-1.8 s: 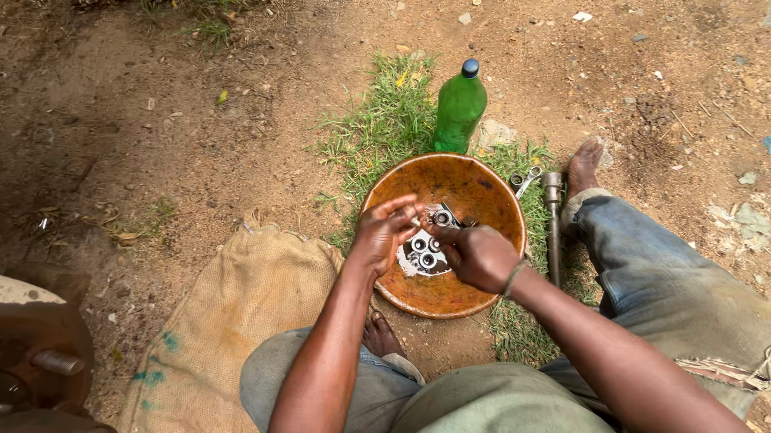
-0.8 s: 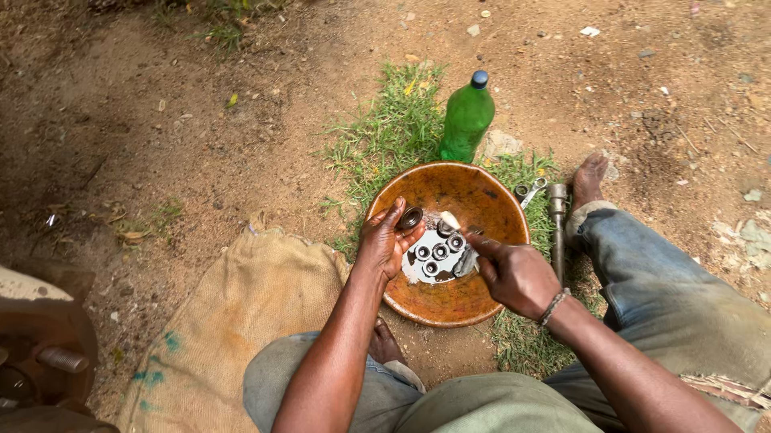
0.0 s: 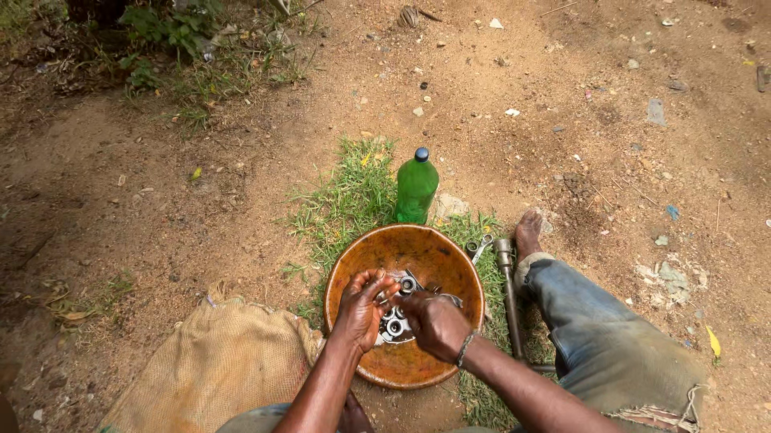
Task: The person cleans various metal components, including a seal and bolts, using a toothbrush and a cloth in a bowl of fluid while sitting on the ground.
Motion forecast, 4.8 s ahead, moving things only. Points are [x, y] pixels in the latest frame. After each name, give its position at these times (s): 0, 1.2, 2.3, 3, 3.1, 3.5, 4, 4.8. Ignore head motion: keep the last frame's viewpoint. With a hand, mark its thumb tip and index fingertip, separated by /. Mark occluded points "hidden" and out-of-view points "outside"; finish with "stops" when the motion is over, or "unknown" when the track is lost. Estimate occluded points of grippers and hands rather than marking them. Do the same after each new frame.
white toothbrush: [404, 306] [397, 309] [407, 313] [411, 308] [406, 294] [417, 326] [426, 316] [408, 305]
dark metal lug nut: [382, 296] [370, 294] [370, 265] [372, 275] [376, 272] [376, 279] [372, 282] [251, 339]
left hand: [380, 275]/[378, 273] [377, 279]/[379, 283] [359, 267]/[364, 256] [371, 274]/[369, 267] [373, 274]/[370, 266] [367, 272]/[371, 267] [359, 271]/[369, 271] [263, 340]/[249, 333]
right hand: [402, 301]/[387, 293] [407, 325]/[379, 308] [405, 303]/[386, 286] [397, 308]/[387, 303] [402, 296]/[399, 285] [408, 306]/[393, 319] [422, 324]/[422, 331] [406, 318]/[400, 317]

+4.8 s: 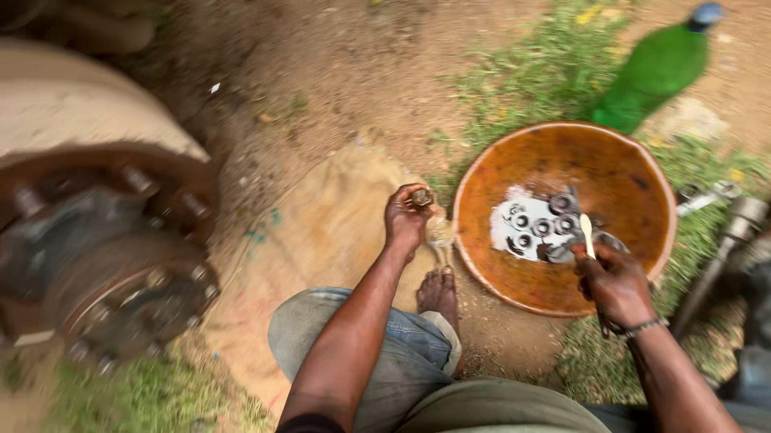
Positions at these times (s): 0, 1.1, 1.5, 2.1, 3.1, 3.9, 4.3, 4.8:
white toothbrush: [590, 247] [689, 294] [661, 287] [624, 283] [635, 276] [596, 283] [573, 287] [581, 277]
dark metal lug nut: [420, 197] [379, 213] [385, 204] [396, 224] stops
dark metal lug nut: hidden hidden hidden hidden [547, 248] [533, 220] [524, 257] [559, 247]
left hand: [428, 202]/[420, 191] [379, 217]/[373, 210] [384, 205]/[383, 204] [529, 264]/[517, 259] [558, 244]/[552, 249] [522, 211]/[534, 207] [530, 248]/[543, 243] [543, 235]/[567, 228]
right hand: [579, 257]/[572, 253] [659, 295]/[657, 293] [646, 301]/[642, 296] [625, 307]/[618, 287] [637, 290]/[629, 294] [609, 271]/[584, 252] [573, 298]/[567, 289] [585, 297]/[583, 272]

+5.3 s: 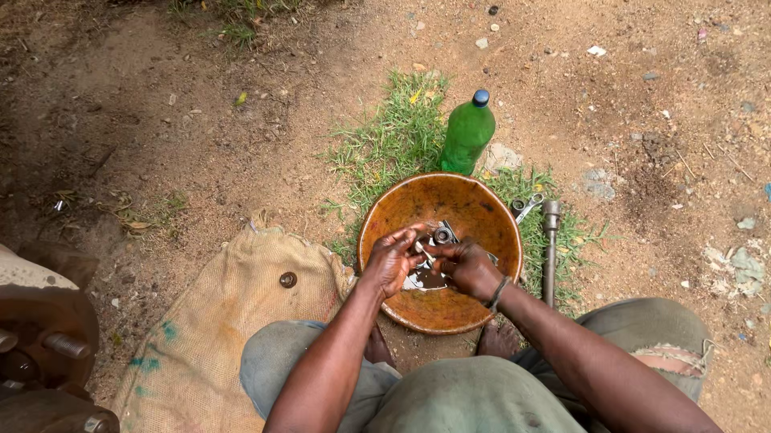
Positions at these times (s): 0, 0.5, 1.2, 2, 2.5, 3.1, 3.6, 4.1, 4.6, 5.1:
white toothbrush: [431, 259] [439, 253] [440, 289] [428, 272] [423, 272] [424, 268] [424, 273] [438, 267] [435, 248] [429, 255]
dark metal lug nut: [417, 244] [420, 240] [404, 244] [403, 252] [404, 255] [403, 254] [408, 262] [416, 245] [413, 234] [412, 243]
left hand: [414, 231]/[423, 223] [412, 228]/[421, 218] [396, 215]/[415, 218] [372, 217]/[420, 217] [367, 212]/[427, 210] [362, 212]/[424, 209] [362, 212]/[428, 209] [416, 211]/[424, 209] [368, 206]/[416, 205] [364, 214]/[415, 214]
right hand: [444, 261]/[430, 242] [445, 263]/[434, 244] [427, 277]/[410, 263] [432, 275]/[416, 263] [434, 264]/[426, 265] [433, 269]/[423, 263] [437, 269]/[432, 270] [441, 266]/[428, 257] [438, 258]/[426, 251] [437, 264]/[428, 261]

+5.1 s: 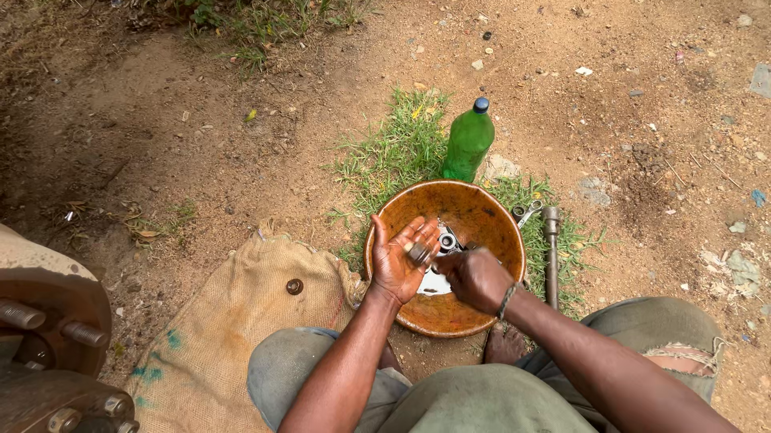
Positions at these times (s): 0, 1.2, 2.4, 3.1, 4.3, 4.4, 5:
white toothbrush: [435, 263] [436, 269] [445, 289] [426, 277] [454, 290] [446, 286] [441, 287]
dark metal lug nut: [418, 253] [420, 257] [406, 255] [400, 247] [413, 242] stops
left hand: [372, 223]/[420, 224] [363, 224]/[418, 223] [368, 217]/[404, 221] [373, 216]/[395, 223] [396, 214]/[405, 216] [406, 218]/[407, 218] [406, 227]/[407, 214]
right hand: [443, 272]/[434, 269] [444, 271]/[436, 266] [438, 285]/[423, 276] [434, 277]/[419, 263] [441, 280]/[425, 273] [444, 285]/[427, 260] [429, 275]/[413, 249]

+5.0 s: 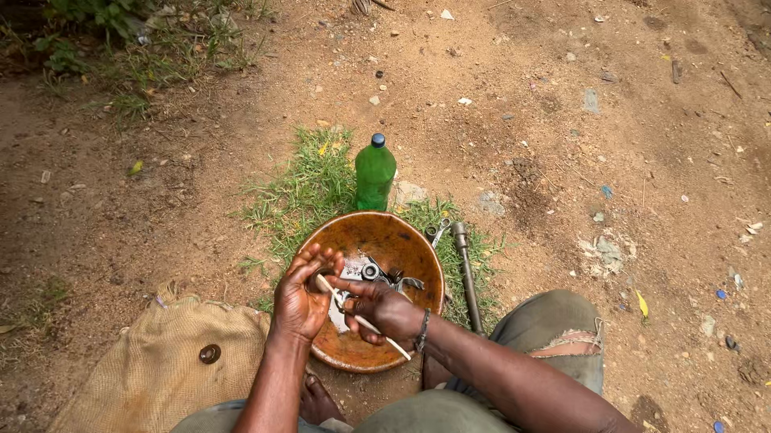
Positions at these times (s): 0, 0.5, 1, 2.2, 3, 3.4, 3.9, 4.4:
white toothbrush: [359, 319] [339, 333] [348, 322] [349, 301] [353, 328] [393, 313] [380, 331] [375, 333]
dark metal lug nut: [320, 280] [308, 286] [315, 278] [330, 279] [327, 280] [324, 286] [323, 304] [320, 306]
left hand: [316, 263]/[315, 249] [296, 261]/[301, 262] [305, 258]/[313, 254] [310, 262]/[322, 260] [311, 265]/[325, 266] [307, 271]/[319, 273] [321, 288]/[320, 288] [315, 285]/[317, 287]
right hand: [345, 309]/[326, 284] [334, 327]/[317, 299] [336, 310]/[324, 288] [347, 309]/[332, 288] [353, 312]/[337, 292] [394, 328]/[388, 304] [398, 339]/[387, 333] [389, 346]/[380, 341]

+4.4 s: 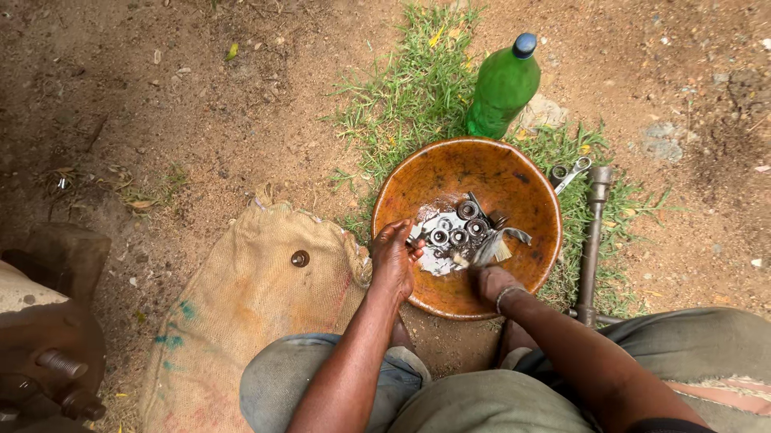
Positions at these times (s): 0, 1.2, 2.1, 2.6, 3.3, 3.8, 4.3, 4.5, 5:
white toothbrush: [467, 265] [463, 257] [454, 261] [468, 281] [484, 259] [461, 259] [459, 255] [478, 277] [467, 268]
dark metal lug nut: [411, 244] [435, 232] [434, 236] [434, 239] [434, 238] [436, 241] [428, 223] [424, 228] [424, 237]
left hand: [409, 221]/[410, 221] [444, 218]/[437, 202] [437, 212]/[436, 208] [436, 219]/[437, 210] [433, 210]/[442, 226] [443, 219]/[439, 226] [438, 212]/[439, 207] [431, 213]/[435, 209] [421, 221]/[424, 216]
right hand: [480, 283]/[472, 274] [466, 267]/[440, 244] [470, 280]/[446, 256] [465, 275]/[446, 261] [490, 283]/[484, 261] [495, 279]/[451, 252] [480, 268]/[448, 242] [471, 275]/[444, 256] [482, 276]/[473, 269]

